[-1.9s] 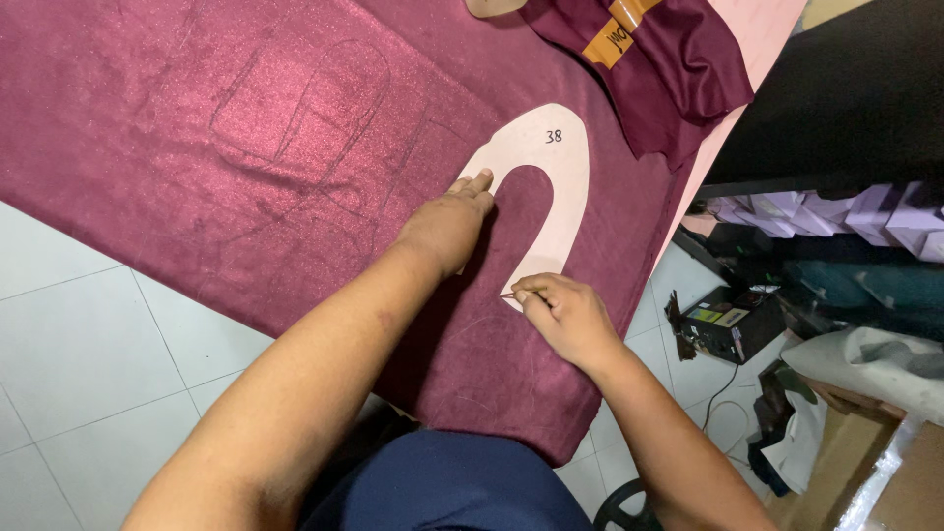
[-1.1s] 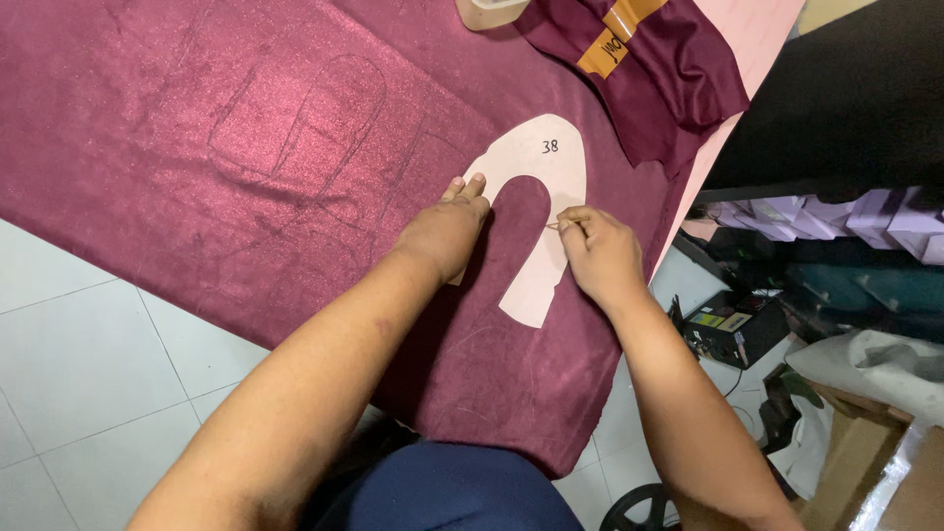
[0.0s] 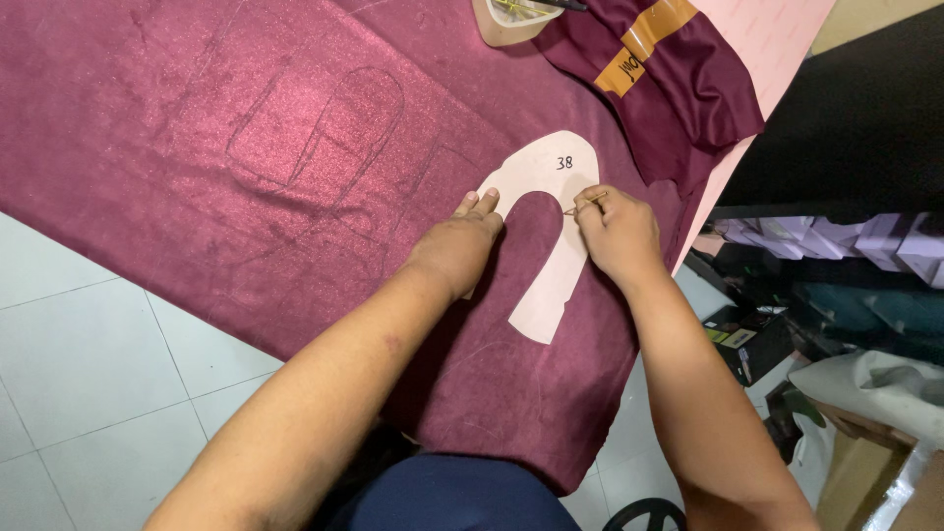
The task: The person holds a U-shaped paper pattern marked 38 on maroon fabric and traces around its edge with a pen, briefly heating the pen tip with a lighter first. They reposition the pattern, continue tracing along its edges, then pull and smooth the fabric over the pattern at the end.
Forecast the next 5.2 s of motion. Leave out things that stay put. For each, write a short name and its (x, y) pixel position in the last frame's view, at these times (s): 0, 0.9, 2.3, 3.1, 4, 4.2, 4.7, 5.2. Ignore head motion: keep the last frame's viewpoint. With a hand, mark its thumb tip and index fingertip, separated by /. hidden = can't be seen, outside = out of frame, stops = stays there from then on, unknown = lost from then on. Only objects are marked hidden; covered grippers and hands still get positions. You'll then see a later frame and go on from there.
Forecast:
thin gold pen refill: (583, 207) (580, 188) (531, 205) (510, 262) (494, 302) (476, 296) (460, 285) (465, 288)
left hand: (454, 279)/(493, 226) (456, 280)/(494, 232) (478, 244)/(478, 244) (444, 266)/(486, 234) (446, 271)/(483, 221) stops
right hand: (582, 199)/(578, 197) (572, 187)/(567, 183) (526, 213)/(521, 207) (503, 274)/(494, 267) (493, 304)/(486, 297) (475, 301)/(468, 292) (460, 291)/(453, 283) (458, 290)/(451, 281)

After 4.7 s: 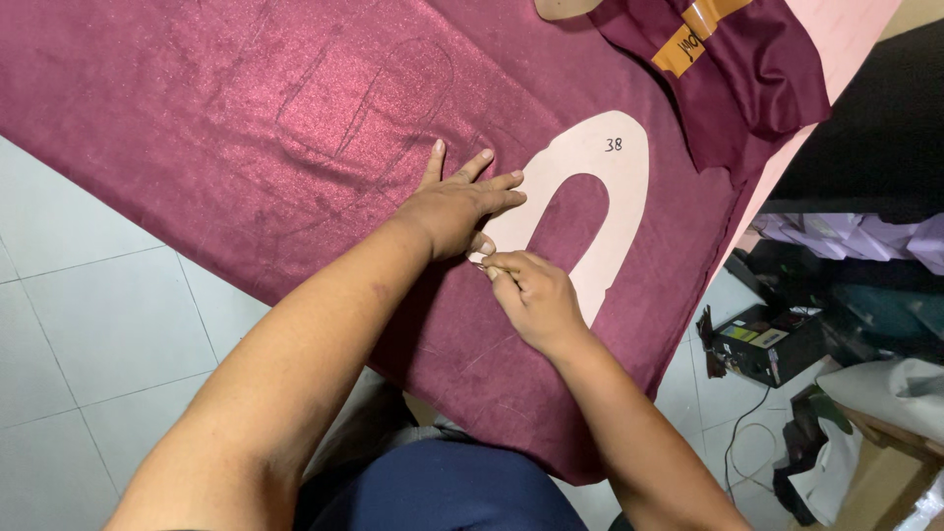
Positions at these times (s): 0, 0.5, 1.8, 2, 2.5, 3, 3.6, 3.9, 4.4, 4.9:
U-shaped paper pattern marked 38: (599, 159) (600, 159) (600, 160) (600, 158) (599, 158) (606, 171) (656, 222) (653, 217) (496, 200) (470, 201)
thin gold pen refill: (497, 267) (503, 270) (536, 287) (526, 282) (556, 271) (600, 315) (642, 356) (637, 347) (541, 344) (681, 156)
left hand: (482, 253)/(522, 197) (485, 252)/(522, 199) (485, 255)/(521, 198) (483, 255)/(520, 198) (484, 253)/(489, 177) (410, 294)/(411, 242) (409, 289)/(412, 238) (409, 281)/(412, 231) (430, 271)/(416, 209) (426, 280)/(413, 219)
right hand: (497, 273)/(490, 265) (495, 272)/(488, 263) (535, 291)/(528, 284) (516, 285)/(511, 279) (552, 268)/(541, 258) (597, 304)/(661, 300) (600, 344)/(641, 352) (605, 339)/(631, 346) (530, 342)/(541, 330) (660, 150)/(644, 154)

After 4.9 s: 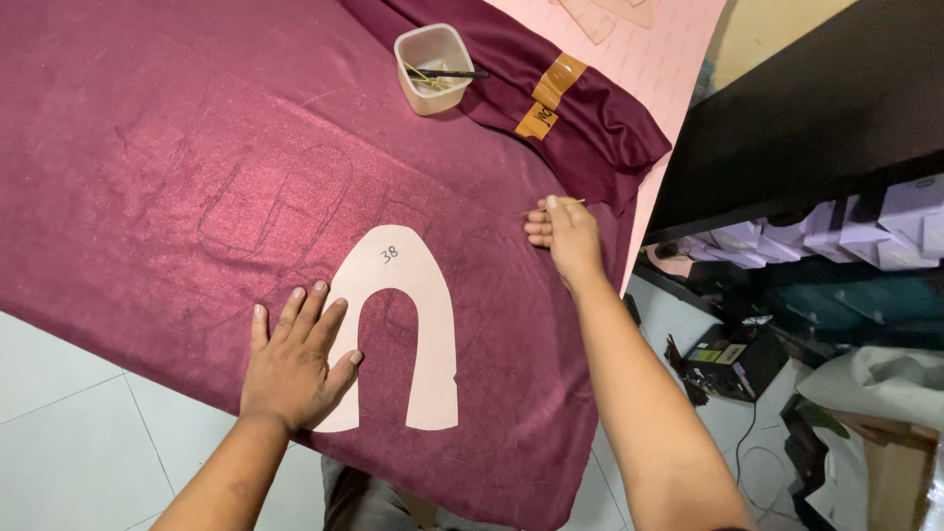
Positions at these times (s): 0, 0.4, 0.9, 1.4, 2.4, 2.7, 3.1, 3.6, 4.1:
U-shaped paper pattern marked 38: (389, 273) (389, 279) (391, 281) (391, 282) (392, 283) (391, 281) (393, 269) (311, 239) (305, 238)
thin gold pen refill: (569, 204) (547, 183) (542, 192) (545, 192) (545, 194) (551, 195) (543, 316) (446, 386) (426, 384)
left hand: (359, 353)/(339, 298) (360, 361)/(340, 306) (360, 363)/(342, 306) (361, 365)/(344, 305) (362, 365)/(343, 308) (369, 373)/(343, 306) (363, 377)/(304, 335) (325, 346)/(269, 309) (322, 344)/(271, 312)
right hand: (550, 202)/(540, 207) (527, 185)/(531, 179) (526, 189)/(528, 187) (528, 193)/(530, 189) (530, 194)/(529, 191) (532, 193)/(535, 189) (518, 318)/(521, 312) (426, 396)/(426, 390) (410, 391)/(410, 386)

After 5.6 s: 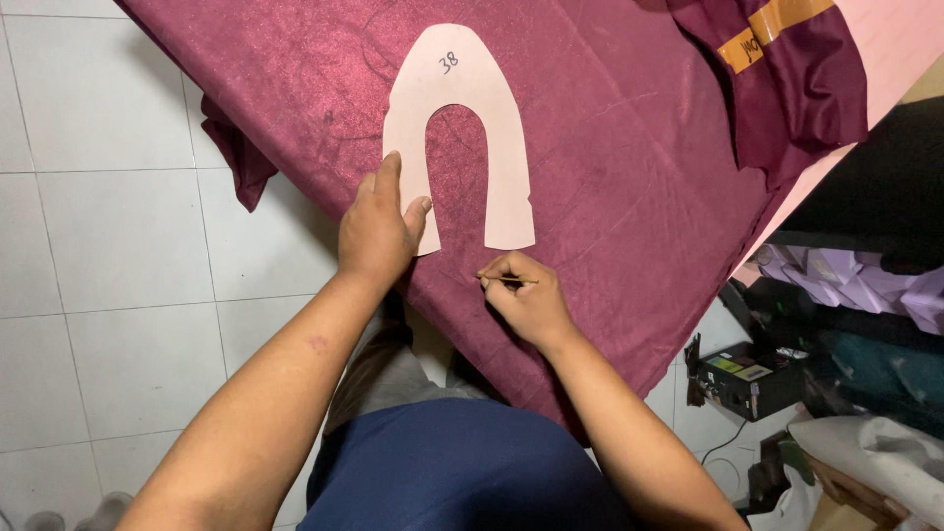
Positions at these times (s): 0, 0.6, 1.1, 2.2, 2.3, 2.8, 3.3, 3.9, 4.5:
U-shaped paper pattern marked 38: (451, 84) (452, 85) (491, 126) (560, 173) (560, 173) (561, 170) (559, 156) (544, 118) (527, 110)
thin gold pen refill: (507, 280) (520, 275) (565, 271) (588, 315) (588, 314) (583, 314) (576, 306) (499, 258) (455, 236)
left hand: (428, 203)/(392, 153) (429, 204)/(394, 154) (441, 225)/(431, 188) (437, 204)/(445, 166) (420, 193)/(427, 153) (407, 187)/(416, 158) (408, 183)/(419, 152) (315, 99)/(330, 81) outside
right hand: (491, 281)/(492, 280) (502, 274)/(501, 276) (572, 271)/(560, 264) (557, 309)/(557, 306) (558, 309)/(559, 307) (560, 306)/(562, 303) (557, 299)/(564, 296) (476, 249)/(495, 249) (433, 230)/(460, 236)

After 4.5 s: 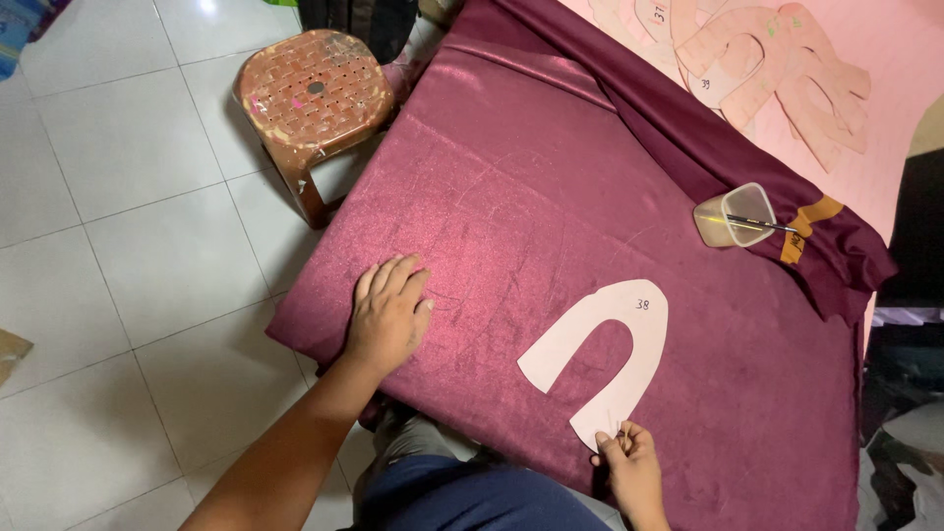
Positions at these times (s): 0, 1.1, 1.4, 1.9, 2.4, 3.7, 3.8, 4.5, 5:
thin gold pen refill: (618, 432) (630, 431) (628, 428) (633, 423) (630, 423) (623, 425) (622, 429) (614, 435) (643, 432)
maroon fabric sheet: (568, 248) (568, 248) (563, 256) (544, 257) (534, 263) (557, 252) (562, 250) (559, 271) (559, 271)
left hand: (428, 301)/(422, 271) (310, 296)/(322, 296) (291, 295)/(292, 285) (219, 246)/(204, 226) (177, 257)/(155, 239) (214, 255)/(205, 237) (243, 243)/(227, 230) (418, 263)/(424, 238) (404, 262)/(423, 246)
right hand: (602, 435)/(616, 427) (610, 430)/(625, 425) (610, 428)/(624, 422) (610, 423)/(624, 417) (613, 424)/(625, 420) (607, 428)/(623, 420) (606, 431)/(621, 422) (596, 437)/(610, 429) (629, 427)/(630, 427)

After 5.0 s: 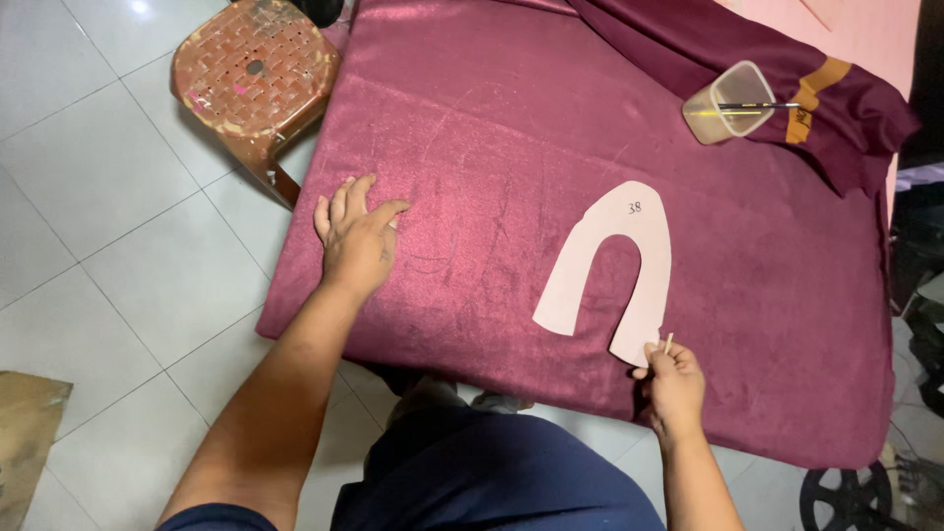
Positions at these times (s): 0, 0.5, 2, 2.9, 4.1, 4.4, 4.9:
U-shaped paper pattern marked 38: (627, 223) (659, 224) (632, 270) (637, 265) (674, 280) stops
thin gold pen refill: (667, 347) (685, 351) (686, 397) (740, 347) (766, 357) (812, 345) (872, 333)
maroon fabric sheet: (553, 184) (553, 184) (553, 184) (553, 184) (556, 227) (531, 219) (523, 218)
left hand: (389, 228)/(405, 207) (407, 231)/(412, 205) (575, 340)/(569, 302) (606, 375)/(584, 335) (532, 379)/(517, 394) (438, 368)/(444, 387) (458, 368)/(465, 383)
right hand: (651, 344)/(653, 344) (667, 349)/(672, 345) (671, 407)/(672, 396) (729, 364)/(737, 337) (740, 360)/(758, 344) (780, 342)/(819, 334) (839, 324)/(846, 328)

